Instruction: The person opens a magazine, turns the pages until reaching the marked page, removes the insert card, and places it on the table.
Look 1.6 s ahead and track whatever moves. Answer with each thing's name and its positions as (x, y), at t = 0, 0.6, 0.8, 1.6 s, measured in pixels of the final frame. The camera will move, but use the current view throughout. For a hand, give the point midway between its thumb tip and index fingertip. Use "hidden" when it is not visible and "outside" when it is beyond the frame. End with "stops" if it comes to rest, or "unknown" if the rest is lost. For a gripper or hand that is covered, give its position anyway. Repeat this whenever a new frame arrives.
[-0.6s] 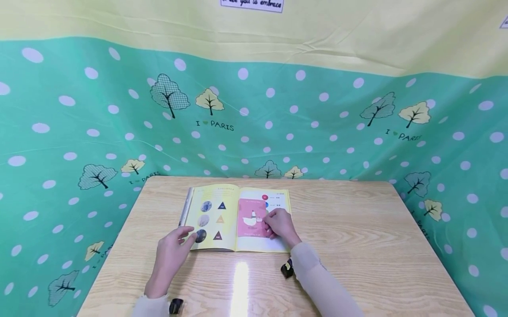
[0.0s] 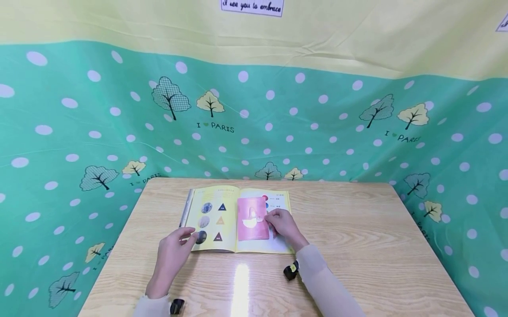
pink insert card with a white duck: (253, 218) (256, 222) (258, 220) (282, 218)
left hand: (191, 233) (194, 232) (197, 232) (214, 234)
right hand: (263, 220) (267, 220) (270, 217) (293, 217)

